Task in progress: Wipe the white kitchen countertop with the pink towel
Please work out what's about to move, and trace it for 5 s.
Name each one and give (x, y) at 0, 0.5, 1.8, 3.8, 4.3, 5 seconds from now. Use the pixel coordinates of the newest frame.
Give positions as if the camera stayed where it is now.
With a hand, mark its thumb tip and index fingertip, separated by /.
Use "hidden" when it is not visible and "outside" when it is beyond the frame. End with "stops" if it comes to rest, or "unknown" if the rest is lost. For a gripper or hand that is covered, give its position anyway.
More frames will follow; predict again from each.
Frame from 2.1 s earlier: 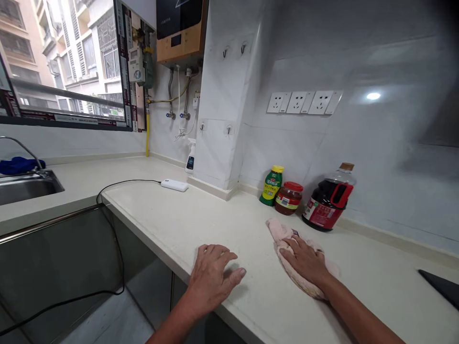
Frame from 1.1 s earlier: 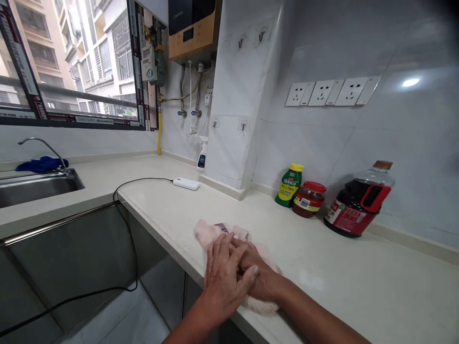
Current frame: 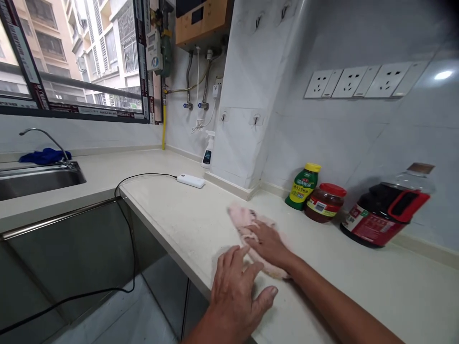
pink towel: (255, 239) (198, 222) (426, 315) outside (287, 317) hidden
left hand: (272, 289)/(266, 269) (266, 281)/(259, 257) (267, 278)/(263, 265) (269, 280)/(261, 269) (260, 271)/(257, 257) (263, 274)/(259, 266)
right hand: (248, 239)/(244, 230) (198, 228)/(198, 220) (402, 284)/(403, 286) outside (261, 314)/(260, 278) unknown

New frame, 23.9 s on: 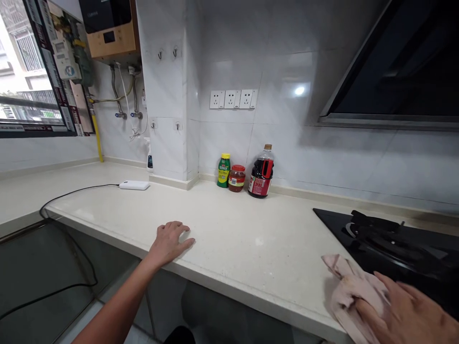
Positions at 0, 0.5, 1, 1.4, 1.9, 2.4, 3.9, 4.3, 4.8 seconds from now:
pink towel: hidden (342, 279) (285, 235) (248, 268) (263, 240) (272, 224) (295, 221) (257, 210) (220, 222)

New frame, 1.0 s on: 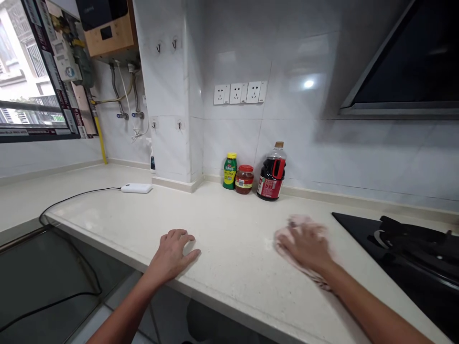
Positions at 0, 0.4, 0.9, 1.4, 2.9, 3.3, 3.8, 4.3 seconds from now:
pink towel: (303, 247) (262, 289) (277, 251) (286, 230) (312, 226) (268, 214) (226, 229) (299, 225)
right hand: (271, 246)/(275, 230) (264, 304)/(251, 280) unknown

